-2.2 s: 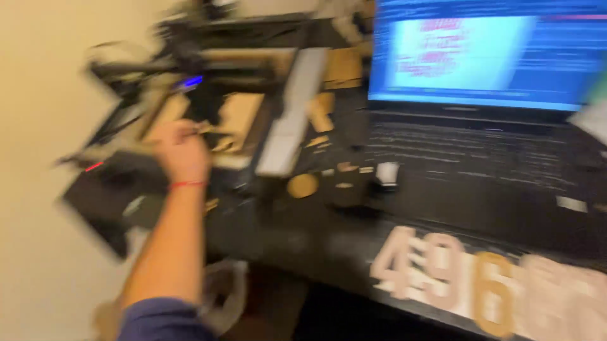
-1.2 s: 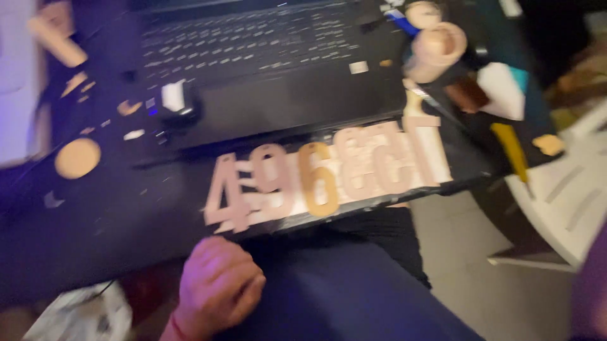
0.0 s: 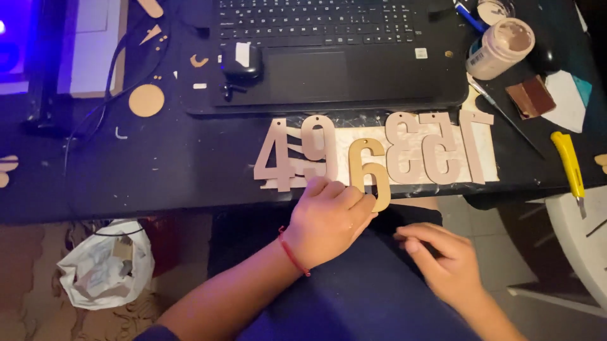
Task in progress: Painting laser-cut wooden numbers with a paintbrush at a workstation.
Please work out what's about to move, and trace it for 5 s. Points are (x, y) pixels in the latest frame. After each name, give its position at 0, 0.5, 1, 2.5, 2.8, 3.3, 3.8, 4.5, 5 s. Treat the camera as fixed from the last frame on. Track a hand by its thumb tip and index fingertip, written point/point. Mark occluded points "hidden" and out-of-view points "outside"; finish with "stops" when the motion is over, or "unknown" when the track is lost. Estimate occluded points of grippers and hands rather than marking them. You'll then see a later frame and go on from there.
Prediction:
wooden number 6: (368, 173) (367, 160) (369, 155) (381, 155) (384, 166) (423, 151) (453, 234) (398, 216) (384, 220)
black-handled paintbrush: (505, 116) (505, 116) (505, 116) outside (591, 124) (527, 136) (504, 155) (467, 174) (445, 173)
left hand: (371, 209)/(360, 209) (366, 197)/(362, 194) (368, 199)/(365, 190) (370, 188)/(374, 189) (358, 192)/(350, 199) (367, 174)/(367, 186) (434, 259)/(432, 257) (393, 245)/(405, 236) (358, 214)/(407, 215)
right hand: (407, 240)/(397, 232) (390, 236)/(380, 230) (438, 222)/(434, 216) outside (569, 149)/(599, 132) (492, 146)/(527, 140) (493, 180)/(521, 171) (436, 177)/(462, 175) (413, 180)/(439, 175)

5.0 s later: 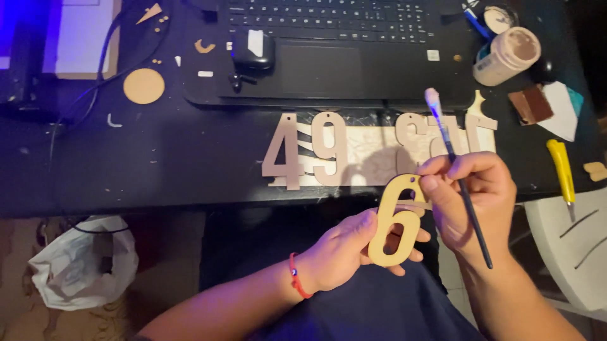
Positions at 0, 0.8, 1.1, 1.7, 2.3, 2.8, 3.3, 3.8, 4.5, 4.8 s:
wooden number 6: (397, 220) (390, 203) (395, 198) (378, 213) (375, 214) (372, 208) (406, 184) (409, 217) (400, 215) (401, 216)
black-handled paintbrush: (457, 175) (454, 161) outside outside (570, 35) outside outside (603, 295) (522, 329) (554, 326)
left hand: (375, 214)/(417, 215) (357, 187)/(420, 221) (362, 184)/(420, 216) (347, 195)/(403, 232) (346, 195)/(394, 222) (339, 190)/(401, 225) (395, 186)/(441, 202) (366, 217)/(427, 233) (360, 218)/(425, 231) (357, 220)/(436, 229)
right hand: (427, 181)/(454, 177) (431, 162)/(440, 160) outside/(601, 79) (581, 20)/(586, 14) (547, 43)/(552, 38) outside outside (579, 276)/(593, 269) (483, 301)/(492, 298) (500, 307)/(526, 295)

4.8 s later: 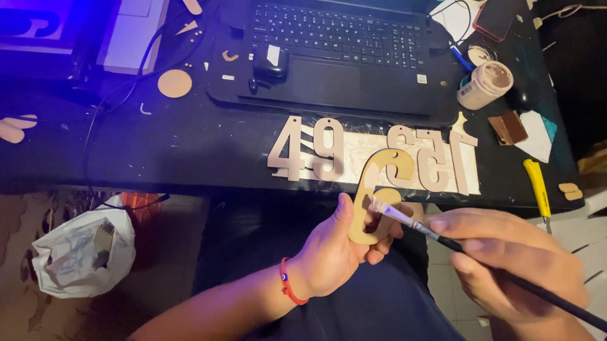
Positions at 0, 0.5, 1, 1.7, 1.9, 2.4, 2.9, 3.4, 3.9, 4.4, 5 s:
wooden number 6: (379, 196) (378, 201) (378, 203) (374, 206) (373, 205) (376, 210) (374, 211) (373, 210) (373, 209) (378, 216) (372, 215)
black-handled paintbrush: (484, 260) (505, 233) (484, 265) (510, 231) (491, 266) (478, 261) (477, 262) (489, 253) (509, 251) (540, 246) (488, 273)
left hand: (342, 195)/(409, 211) (342, 201)/(406, 217) (341, 205)/(404, 219) (337, 203)/(403, 224) (336, 205)/(405, 226) (337, 210)/(406, 230) (336, 210)/(402, 230) (338, 208)/(398, 228) (336, 207)/(403, 229) (345, 215)/(407, 239) (336, 210)/(402, 237)
right hand: (452, 261)/(470, 248) (482, 233)/(506, 224) (435, 243)/(459, 235) (493, 226)/(511, 221) (457, 256)/(468, 236) (456, 255)/(477, 239) (452, 246)/(475, 240) (470, 240)/(489, 238) (497, 244)/(509, 242) (486, 228)/(509, 225) (481, 280)/(475, 247)

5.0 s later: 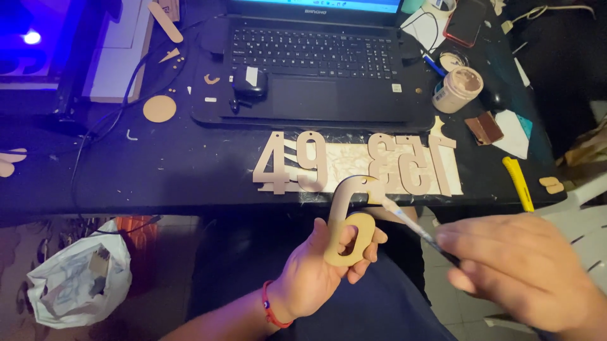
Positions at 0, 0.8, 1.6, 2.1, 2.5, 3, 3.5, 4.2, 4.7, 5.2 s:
wooden number 6: (352, 220) (353, 220) (357, 221) (360, 226) (361, 229) (360, 231) (359, 231) (359, 224) (366, 228) (365, 228)
black-handled paintbrush: (465, 267) (457, 263) (476, 266) (499, 256) (503, 245) (498, 232) (498, 224) (452, 271) (434, 269) (412, 283)
left hand: (316, 218)/(384, 239) (318, 220)/(386, 241) (319, 219)/(387, 240) (328, 223)/(389, 249) (324, 228)/(390, 252) (323, 229)/(390, 255) (323, 228)/(388, 254) (320, 235)/(390, 236) (353, 278)/(385, 268) (369, 256)/(378, 277)
right hand: (459, 275)/(449, 243) (453, 271)/(462, 257) (471, 280)/(483, 266) (477, 251)/(458, 222) (476, 247)/(479, 225) (471, 238)/(482, 219) (503, 234)/(496, 217) (454, 283)/(458, 253) (416, 265)/(435, 265) (406, 291)/(428, 288)

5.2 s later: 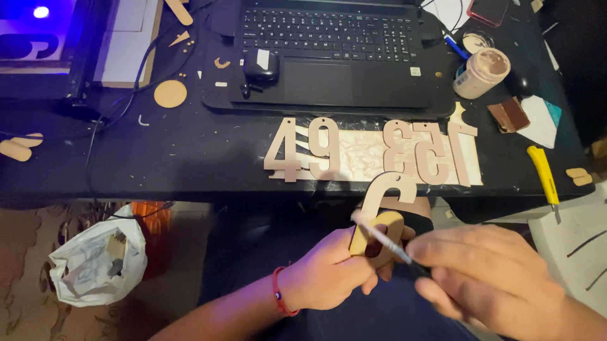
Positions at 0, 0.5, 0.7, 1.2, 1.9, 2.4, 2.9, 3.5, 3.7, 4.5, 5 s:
wooden number 6: (381, 217) (376, 216) (378, 218) (380, 218) (377, 213) (376, 215) (376, 215) (374, 213) (376, 214) (377, 203) (366, 196)
black-handled paintbrush: (432, 276) (466, 267) (485, 257) (495, 251) (456, 290) (455, 265) (446, 272) (438, 291) (451, 287) (444, 275) (457, 263)
left hand: (385, 246)/(394, 268) (369, 268)/(393, 256) (368, 274)/(409, 245) (366, 273)/(409, 247) (372, 270)/(402, 245) (360, 271)/(392, 260) (366, 271)/(396, 250) (373, 271)/(409, 227) (367, 281)/(409, 226) (364, 265)/(401, 254) (366, 240)/(395, 240)
right hand: (426, 284)/(449, 281) (460, 281)/(449, 249) (459, 248)/(476, 240) (486, 247)/(484, 244) (429, 286)/(438, 280) (440, 269)/(457, 275) (432, 286)/(455, 286) (423, 296)/(449, 296) (434, 288)/(456, 283) (427, 281)/(445, 274) (437, 262)/(454, 257)

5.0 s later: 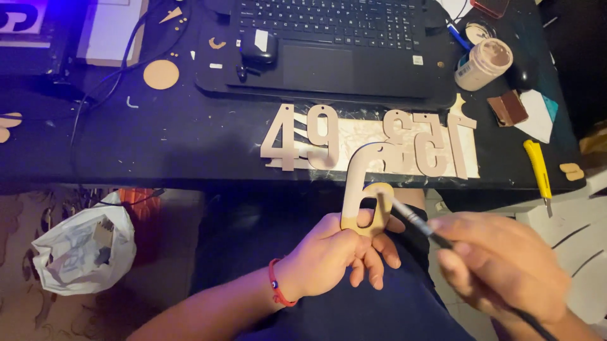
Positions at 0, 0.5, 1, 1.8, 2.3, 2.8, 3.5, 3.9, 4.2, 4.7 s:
wooden number 6: (369, 189) (368, 187) (371, 189) (367, 187) (365, 187) (370, 189) (373, 199) (375, 201) (379, 206) (380, 207)
black-handled paintbrush: (465, 259) (474, 256) (471, 266) (489, 257) (497, 278) (474, 259) (507, 262) (504, 265) (496, 266) (495, 269)
left hand: (368, 233)/(396, 233) (362, 233)/(398, 227) (363, 236)/(395, 235) (370, 225)/(402, 236) (364, 244)/(378, 256) (366, 245)/(399, 245) (366, 251)/(400, 255) (366, 254)/(402, 260) (359, 259)/(398, 264) (361, 262)/(399, 267)
right hand: (444, 258)/(461, 253) (458, 259)/(473, 250) (453, 257)/(465, 248) (454, 245)/(476, 242) (460, 273)/(474, 260) (460, 268)/(472, 245) (501, 268)/(484, 237) (492, 278)/(471, 243) (449, 266)/(471, 253) (454, 270)/(474, 257)

